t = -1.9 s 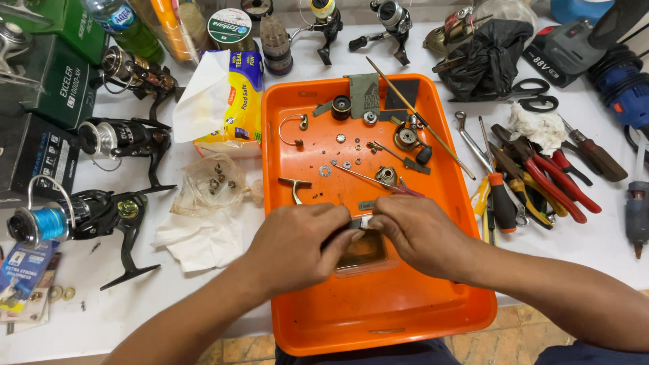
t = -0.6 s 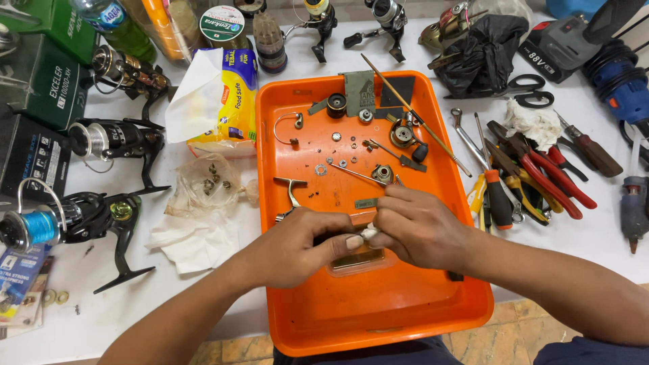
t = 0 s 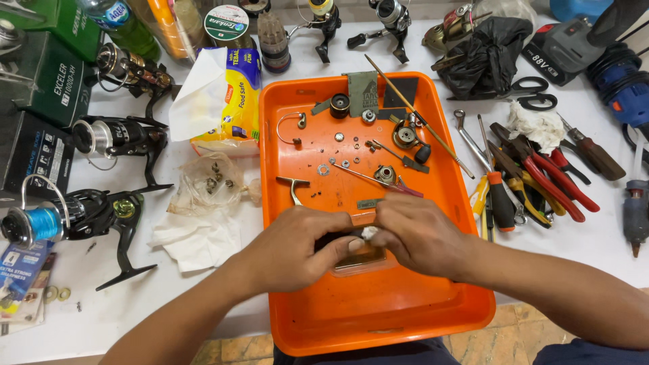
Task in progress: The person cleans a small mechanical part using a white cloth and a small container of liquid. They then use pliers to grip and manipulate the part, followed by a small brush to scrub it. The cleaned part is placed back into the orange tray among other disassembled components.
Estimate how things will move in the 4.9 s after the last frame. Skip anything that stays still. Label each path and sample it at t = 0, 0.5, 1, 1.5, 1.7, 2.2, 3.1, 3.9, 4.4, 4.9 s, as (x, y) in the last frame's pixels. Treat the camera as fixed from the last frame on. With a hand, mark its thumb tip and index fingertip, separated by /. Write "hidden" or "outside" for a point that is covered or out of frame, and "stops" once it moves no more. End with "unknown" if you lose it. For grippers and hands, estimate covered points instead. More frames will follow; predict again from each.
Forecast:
black reel handle wrapped in white tissue: (360, 233) (364, 245) (357, 245) stops
left hand: (355, 239)/(347, 246) (361, 247)/(348, 269) (349, 245)/(349, 258) (350, 244)/(346, 257) (348, 240)/(346, 255) (345, 243)/(341, 248) (347, 247)/(333, 253) (350, 251)/(333, 253) (347, 249)/(336, 253) (347, 249)/(340, 255)
right hand: (375, 227)/(386, 236) (379, 253)/(386, 237) (377, 247)/(372, 233) (374, 246)/(372, 238) (377, 241)/(370, 233) (372, 236)/(373, 239) (374, 236)/(381, 235) (374, 241)/(379, 239) (379, 237)/(380, 243) (377, 238)/(380, 246)

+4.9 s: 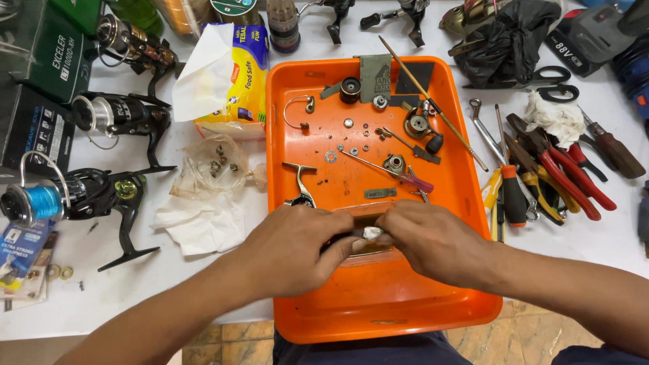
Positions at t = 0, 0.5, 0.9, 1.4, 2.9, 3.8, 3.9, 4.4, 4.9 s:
black reel handle wrapped in white tissue: (362, 233) (363, 217) (364, 237) (367, 233) (349, 203) (342, 201) (341, 198) (351, 214) (354, 218)
small clear container of dark liquid: (368, 242) (371, 230) stops
left hand: (355, 241)/(347, 247) (354, 227)/(344, 224) (358, 244)/(352, 244) (359, 244)/(341, 242) (348, 214)/(330, 218) (339, 211)/(322, 215) (337, 210)/(322, 214) (348, 225)/(333, 226) (351, 228)/(332, 231)
right hand: (386, 231)/(389, 239) (383, 213)/(387, 230) (385, 236)/(381, 224) (384, 236)/(399, 234) (553, 137)/(557, 123) (532, 141)/(556, 133) (530, 142)/(552, 137) (577, 140)/(593, 135) (535, 147)/(552, 129)

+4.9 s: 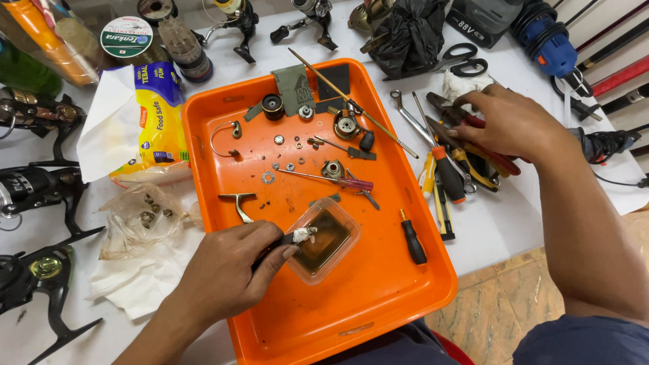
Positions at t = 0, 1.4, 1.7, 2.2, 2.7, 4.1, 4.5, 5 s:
black reel handle wrapped in white tissue: (292, 237) (286, 236) (284, 234) (285, 237) (285, 236) (282, 260) (283, 258) (284, 254)
dark metal pliers: hidden hidden hidden (513, 113) (521, 97) (374, 207) (342, 234) (342, 222)
large red-handled pliers: (473, 128) (458, 110) (460, 114) stops
left hand: (290, 249)/(273, 255) (282, 247)/(265, 255) (281, 245)/(264, 253) (282, 248)/(263, 256) (281, 247)/(261, 256) (278, 267)/(276, 259) stops
right hand: (456, 125)/(469, 105) (462, 130)/(472, 106) (501, 96)/(504, 89) (512, 123)/(511, 125) (532, 97)/(533, 114) (365, 207)/(358, 200) (362, 225)/(334, 210) (349, 198)/(318, 196)

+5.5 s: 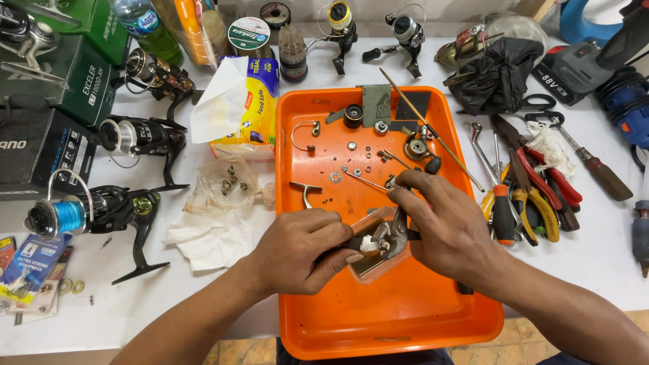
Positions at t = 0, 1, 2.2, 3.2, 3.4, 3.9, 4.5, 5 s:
black reel handle wrapped in white tissue: (360, 243) (361, 243) (361, 244) (368, 251) (361, 261) (363, 260) (365, 266) (367, 270)
dark metal pliers: (401, 234) (404, 235) (405, 243) (407, 255) (404, 259) (405, 258) (403, 263) (404, 267)
left hand: (358, 251)/(349, 247) (357, 250)/(346, 248) (356, 251)/(344, 249) (361, 257)/(345, 252) (359, 265)/(352, 274) (360, 265)/(348, 269) (366, 272)/(344, 285) (369, 273)/(340, 287)
right hand: (424, 207)/(388, 191) (444, 208)/(407, 195) (418, 232)/(411, 225) (428, 261)/(424, 246) (421, 249)/(422, 240) (421, 255)/(418, 241) (418, 263)/(416, 248) (417, 262)/(414, 248)

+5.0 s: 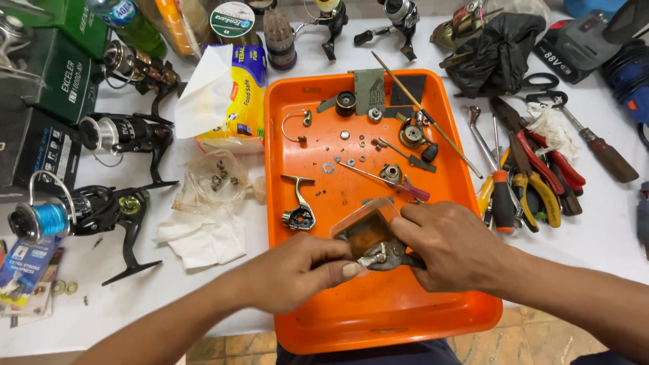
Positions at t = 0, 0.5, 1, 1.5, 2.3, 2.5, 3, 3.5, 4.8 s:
black reel handle wrapped in white tissue: (358, 262) (351, 237) (355, 235) (360, 249) (360, 238) (358, 238) (360, 240) (360, 243) (362, 245)
dark metal pliers: (400, 255) (392, 244) (395, 243) (398, 250) (406, 239) (404, 238) (401, 241) stops
left hand: (360, 266)/(331, 279) (346, 247)/(330, 243) (352, 250)/(336, 256) (362, 264)/(344, 269) (356, 250)/(339, 250) (354, 251)/(338, 252) (355, 253)/(339, 252) (357, 255)/(338, 255) (363, 254)/(351, 263)
right hand: (412, 250)/(409, 236) (414, 270)/(403, 258) (410, 257)/(403, 244) (411, 263)/(405, 250) (422, 251)/(409, 227) (421, 257)/(401, 227) (421, 253)/(402, 233) (418, 251)/(409, 237) (413, 245)/(406, 232)

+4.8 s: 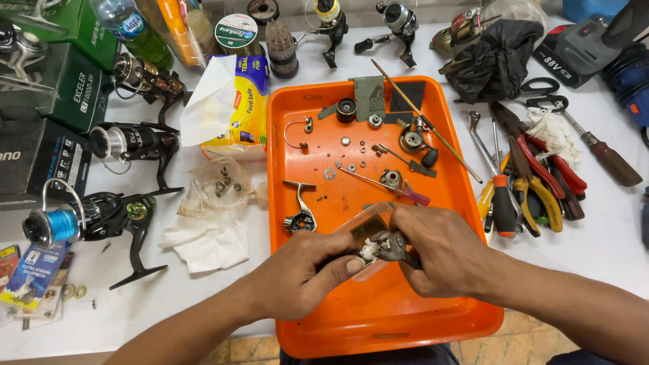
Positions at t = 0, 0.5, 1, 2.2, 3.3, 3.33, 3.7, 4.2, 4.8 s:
black reel handle wrapped in white tissue: (360, 252) (367, 253) (369, 252) (365, 243) (364, 214) (363, 217) (364, 214) (359, 221) (352, 205)
dark metal pliers: (400, 250) (401, 252) (404, 252) (400, 251) (398, 220) (397, 221) (399, 224) (397, 222) (389, 211)
left hand: (360, 261)/(350, 270) (365, 261)/(352, 271) (367, 260)/(357, 271) (364, 255)/(349, 259) (364, 221)/(349, 230) (364, 223)/(349, 236) (362, 225)/(341, 232) (355, 225)/(345, 248) (353, 210)/(339, 226)
right hand: (412, 253)/(405, 240) (414, 257)/(410, 244) (415, 256)/(411, 243) (413, 264)/(407, 251) (405, 230)/(393, 217) (404, 230)/(391, 216) (406, 239)/(400, 228) (405, 228)/(391, 217) (392, 219)/(388, 207)

